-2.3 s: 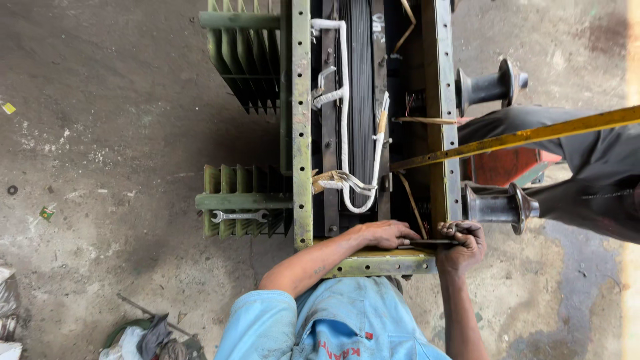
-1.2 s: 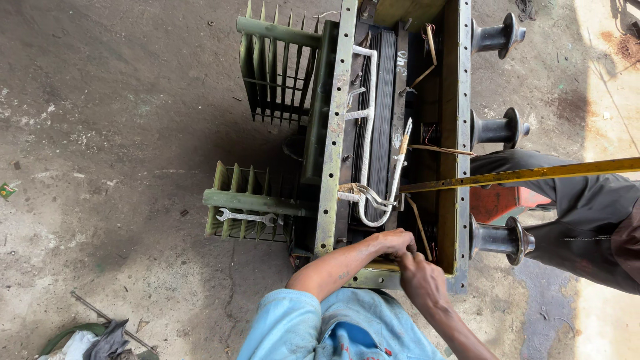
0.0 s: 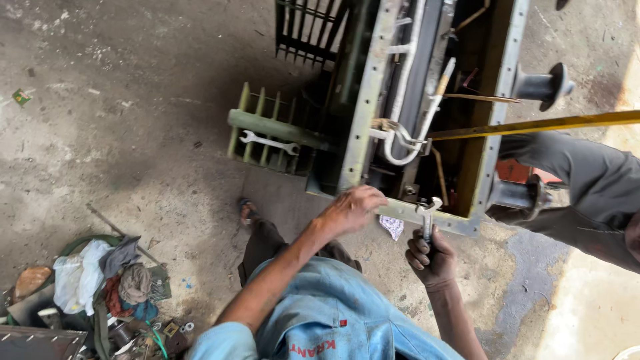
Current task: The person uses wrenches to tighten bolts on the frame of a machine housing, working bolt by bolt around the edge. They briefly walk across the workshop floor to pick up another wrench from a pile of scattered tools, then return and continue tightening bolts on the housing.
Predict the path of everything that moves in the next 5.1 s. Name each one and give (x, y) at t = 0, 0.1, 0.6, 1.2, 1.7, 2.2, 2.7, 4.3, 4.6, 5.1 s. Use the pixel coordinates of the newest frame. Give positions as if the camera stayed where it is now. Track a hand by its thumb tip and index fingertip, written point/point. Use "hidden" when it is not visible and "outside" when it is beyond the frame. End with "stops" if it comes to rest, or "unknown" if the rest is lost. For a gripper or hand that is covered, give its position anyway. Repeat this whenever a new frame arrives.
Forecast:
silver open-ended wrench: (428, 222) (389, 215) (104, 142) hidden hidden outside hidden outside outside outside
left hand: (377, 210)/(387, 202) (356, 214)/(364, 202) (95, 128)/(113, 127) outside/(5, 46) outside outside outside outside outside outside
right hand: (438, 227)/(423, 233) (403, 217)/(385, 226) (141, 147)/(139, 165) outside outside outside outside unknown

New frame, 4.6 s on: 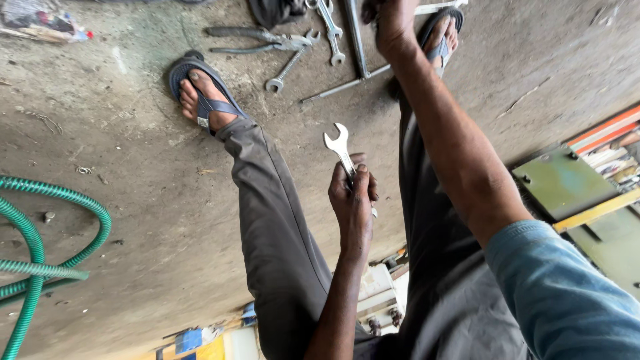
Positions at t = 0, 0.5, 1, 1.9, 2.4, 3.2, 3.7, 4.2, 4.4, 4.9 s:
left hand: (363, 167)/(367, 159) (364, 170)/(366, 163) (355, 167)/(355, 158) (363, 198)/(354, 179) (340, 255)/(334, 247) outside outside outside outside outside

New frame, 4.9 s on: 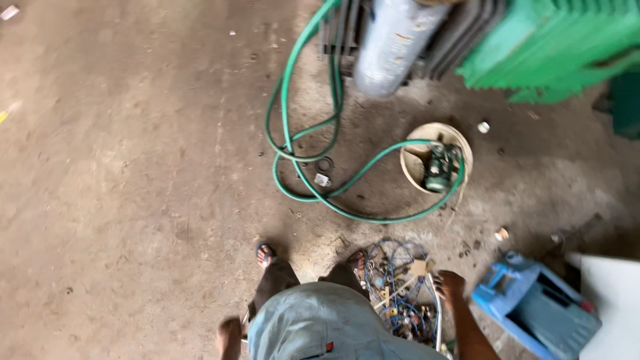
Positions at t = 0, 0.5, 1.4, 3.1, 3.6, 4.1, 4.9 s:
silver double-ended spanner: hidden hidden hidden hidden (191, 326) (118, 325) outside
left hand: (239, 302)/(241, 303) (165, 327)/(170, 325) (230, 291)/(238, 295) (210, 338)/(215, 342) outside outside outside
right hand: (436, 266)/(434, 266) (268, 235)/(269, 237) (111, 164)/(117, 164) unknown

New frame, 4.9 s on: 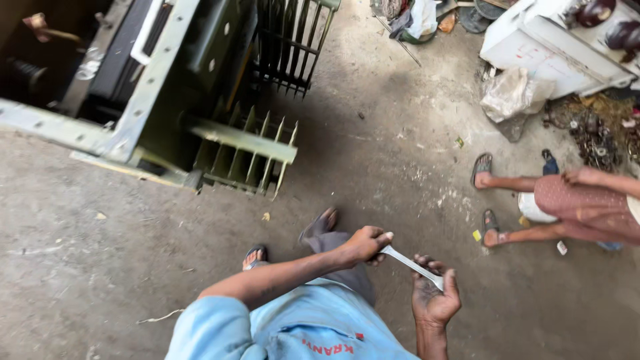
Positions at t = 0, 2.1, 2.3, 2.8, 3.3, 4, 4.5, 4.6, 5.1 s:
silver double-ended spanner: (410, 263) hidden outside outside outside outside outside outside outside
left hand: (391, 234)/(387, 249) outside outside outside outside outside outside outside outside

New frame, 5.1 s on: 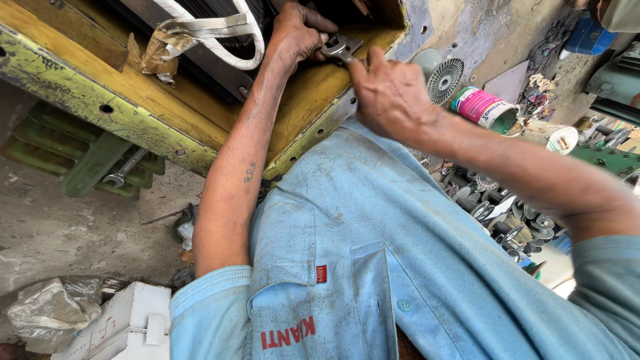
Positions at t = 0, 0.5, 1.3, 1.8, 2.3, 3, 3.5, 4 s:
silver double-ended spanner: (353, 64) (342, 62) (326, 56) (330, 66) (361, 64) (352, 65) (358, 61) (326, 69)
left hand: (323, 39)/(332, 26) (323, 42)/(334, 20) (324, 34)/(342, 21) (319, 37)/(337, 24) (326, 36)/(343, 22) stops
right hand: (371, 90)/(366, 66) (351, 94)/(352, 77) (308, 67)/(299, 66) (316, 89)/(316, 75) (365, 64)/(358, 63) (353, 78)/(345, 81) (358, 73)/(350, 73) (304, 94)/(302, 89)

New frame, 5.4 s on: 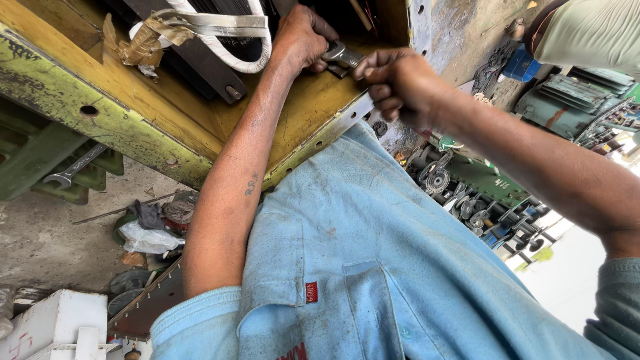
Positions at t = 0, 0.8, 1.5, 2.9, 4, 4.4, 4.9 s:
silver double-ended spanner: (360, 70) (323, 83) (369, 62) (367, 60) (356, 64) (343, 78) (341, 74)
right hand: (356, 73)/(348, 79) (306, 103)/(301, 105) (372, 61)/(369, 76) (377, 66)/(372, 79) (346, 65)/(335, 70) (344, 90)/(334, 98) (342, 79)/(331, 84)

